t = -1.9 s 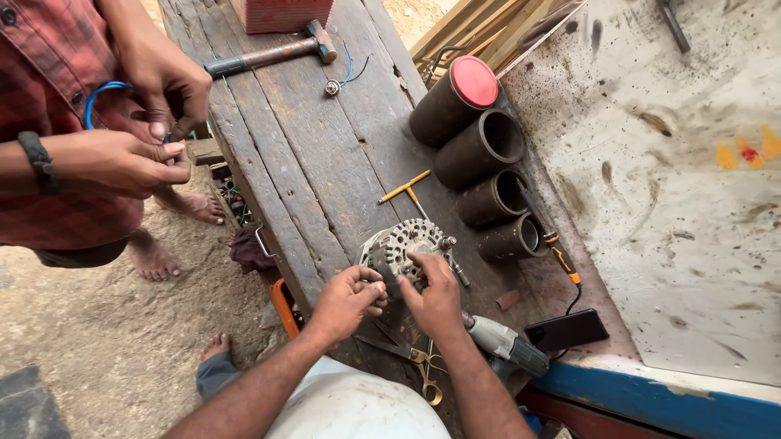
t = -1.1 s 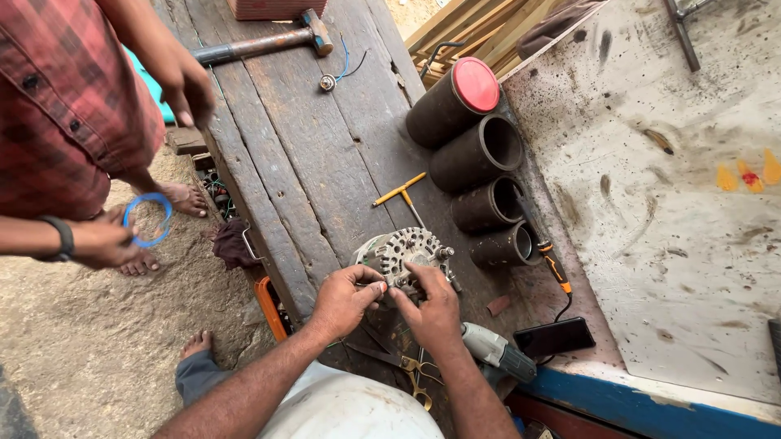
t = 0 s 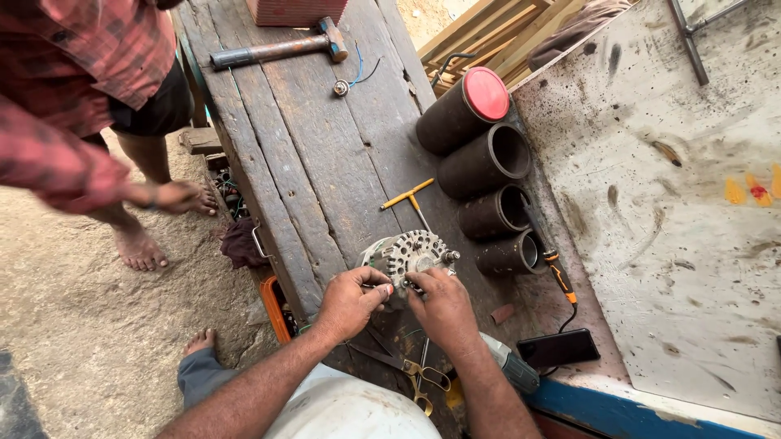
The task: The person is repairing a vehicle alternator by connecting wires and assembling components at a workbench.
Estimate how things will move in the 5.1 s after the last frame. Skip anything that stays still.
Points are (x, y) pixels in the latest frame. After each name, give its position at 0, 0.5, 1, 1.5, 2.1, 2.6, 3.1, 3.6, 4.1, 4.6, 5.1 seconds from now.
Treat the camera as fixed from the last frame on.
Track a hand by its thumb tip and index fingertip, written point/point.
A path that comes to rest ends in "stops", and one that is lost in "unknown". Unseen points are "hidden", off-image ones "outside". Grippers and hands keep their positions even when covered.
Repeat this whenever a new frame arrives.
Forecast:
thin green wire: hidden (303, 326) (311, 309) (329, 285) (300, 305) (342, 308) (352, 312) (363, 318) hidden hidden hidden
wooden tool drawer: (237, 207) (237, 207) (237, 207) (237, 207) hidden hidden hidden hidden hidden (268, 276) (261, 221)
small metal nut: (405, 284) (404, 283) hidden hidden (425, 344) (437, 349) (454, 354) hidden hidden hidden hidden
left hand: (388, 288)/(387, 287) (390, 290)/(390, 286) (391, 291)/(389, 286) (395, 287)/(394, 281) (365, 313)/(364, 310) (379, 343)/(377, 347) (394, 366)/(389, 369) (401, 371)/(394, 364) (340, 341)/(338, 327) (272, 261)/(270, 264) (270, 248)/(268, 257)
right hand: (407, 292)/(407, 274) (404, 290)/(408, 274) (426, 286)/(429, 270) (426, 289)/(429, 273) (429, 346)/(423, 341) (428, 338)/(418, 346) (413, 376)/(416, 364) (409, 363)/(399, 365) (394, 353)/(383, 353) (435, 412)/(417, 411) (397, 437)/(394, 423)

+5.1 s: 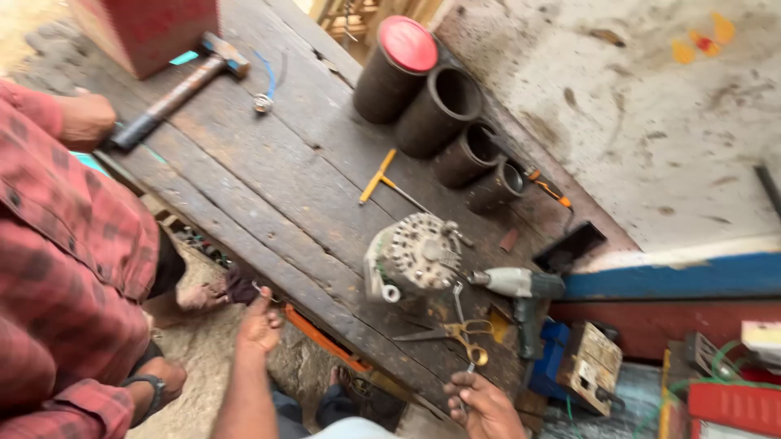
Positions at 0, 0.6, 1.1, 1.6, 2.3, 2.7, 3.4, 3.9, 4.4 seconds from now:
thin green wire: hidden hidden hidden (159, 351) (120, 328) (123, 334) (130, 344) (231, 333) (340, 322)
wooden tool drawer: (250, 274) (246, 307) (229, 335) (211, 336) stops
left hand: (272, 286)/(274, 293) (231, 328)/(234, 339) (191, 380)/(180, 396) (272, 341)/(255, 335) (227, 344)/(233, 328) (250, 361)/(249, 351) (284, 365)/(282, 359) (377, 379)/(371, 360) (406, 341)/(403, 331)
right hand: (467, 392)/(459, 380) (430, 353)/(419, 346) (422, 328)/(410, 333) (452, 320)/(439, 327) (461, 324)/(446, 331) (457, 324)/(443, 330) (432, 343)/(409, 328) (450, 296)/(381, 322) (439, 299)/(394, 321)

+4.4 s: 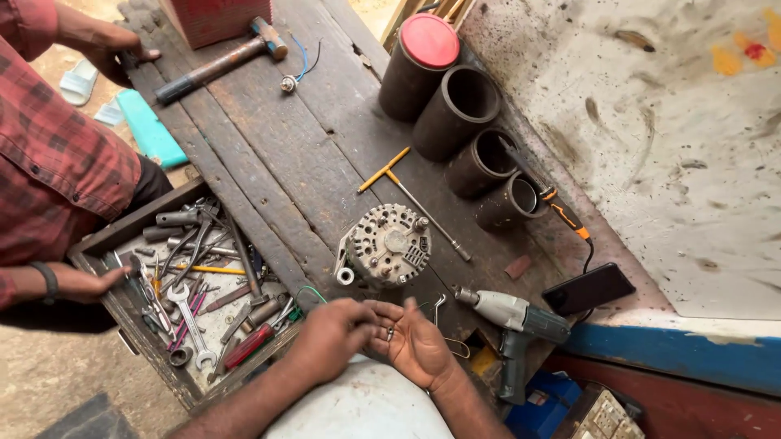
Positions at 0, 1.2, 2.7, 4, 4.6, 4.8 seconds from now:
thin green wire: (312, 291) hidden (282, 235) (287, 228) (286, 234) (287, 235)
small metal nut: (389, 334) hidden (376, 277) (379, 270) (373, 268) (372, 266)
small metal washer: hidden (370, 286) (372, 272) (372, 269) hidden hidden
left hand: (371, 329)/(373, 319) (368, 284)/(373, 258) (360, 276)/(363, 270) (366, 274)/(363, 267) stops
right hand: (416, 297)/(367, 307) (385, 306)/(387, 285) (375, 282)/(377, 263) (380, 279)/(382, 264) (376, 279)/(375, 262) (375, 278)/(375, 262)

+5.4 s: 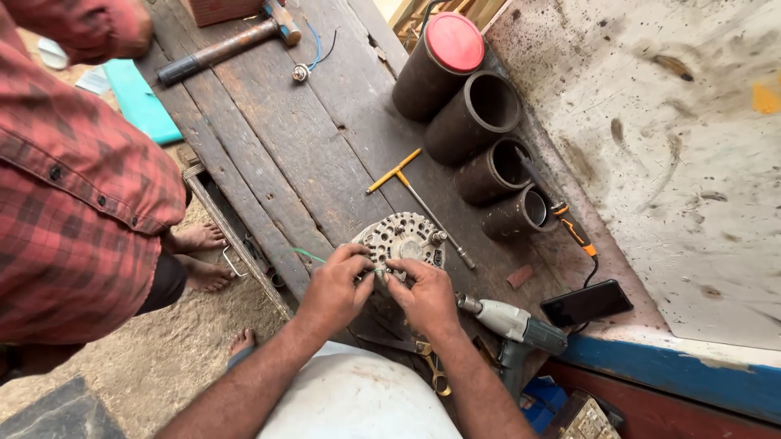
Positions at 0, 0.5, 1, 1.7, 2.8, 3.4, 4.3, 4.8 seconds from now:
thin green wire: (305, 254) (301, 278) (332, 283) (372, 290) (369, 313) (373, 311) (376, 327) (373, 329)
left hand: (371, 276)/(370, 265) (374, 284)/(372, 274) (380, 267)/(377, 259) (380, 277)/(382, 267) (384, 273)/(381, 265) (390, 272)/(393, 260) stops
right hand: (387, 278)/(388, 261) (387, 277)/(388, 260) (390, 276)/(388, 257) (391, 279)/(392, 264) (395, 282)/(394, 265) (393, 300)/(384, 301) (418, 336)/(409, 330) (430, 340)/(422, 331)

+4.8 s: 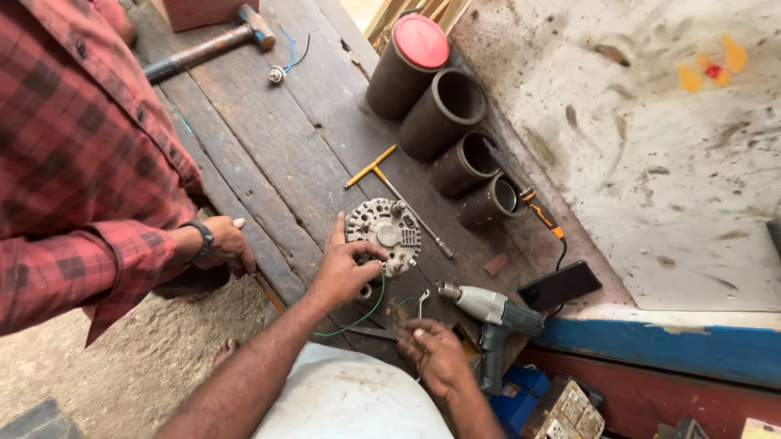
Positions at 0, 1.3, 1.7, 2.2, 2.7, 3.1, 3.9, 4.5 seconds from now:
thin green wire: (361, 318) (361, 321) (361, 320) (357, 326) (359, 333) (362, 333) (352, 324) (345, 318)
right hand: (417, 330)/(409, 322) (427, 307)/(421, 297) (435, 282)/(430, 269) (398, 273)/(396, 265) (392, 278)/(393, 269) (396, 274)/(399, 263) (443, 267)/(434, 256) (398, 258)/(396, 249)

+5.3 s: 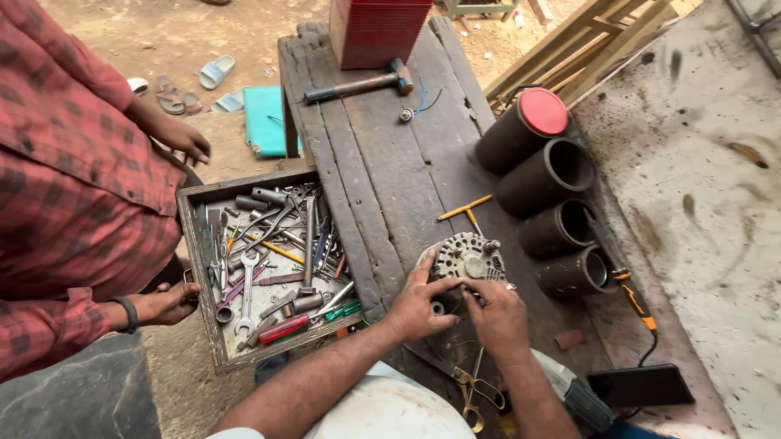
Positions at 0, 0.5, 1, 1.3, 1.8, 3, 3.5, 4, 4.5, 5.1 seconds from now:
thin green wire: (388, 318) (376, 300) (363, 299) (366, 298) (368, 287) (376, 275) (376, 285) stops
silver ring spanner: (475, 374) (475, 374) (475, 374) (475, 374) (475, 374) (475, 374) (464, 386) (525, 353) (516, 321) (523, 292)
left hand: (454, 322)/(461, 283) (454, 328)/(459, 270) (439, 301)/(444, 278) (439, 301)/(446, 289) (441, 293)/(443, 285) (440, 292)/(441, 282) (449, 307)/(442, 288) (455, 306)/(455, 287) (464, 303)/(464, 285) (465, 306)/(464, 287)
right hand: (465, 295)/(468, 285) (462, 281)/(480, 281) (482, 279)/(481, 270) (467, 289)/(465, 277) (456, 290)/(457, 276) (487, 286)/(488, 282) (464, 368)/(472, 371) (525, 352)/(525, 347) (505, 309)/(507, 311) (499, 289)/(508, 289)

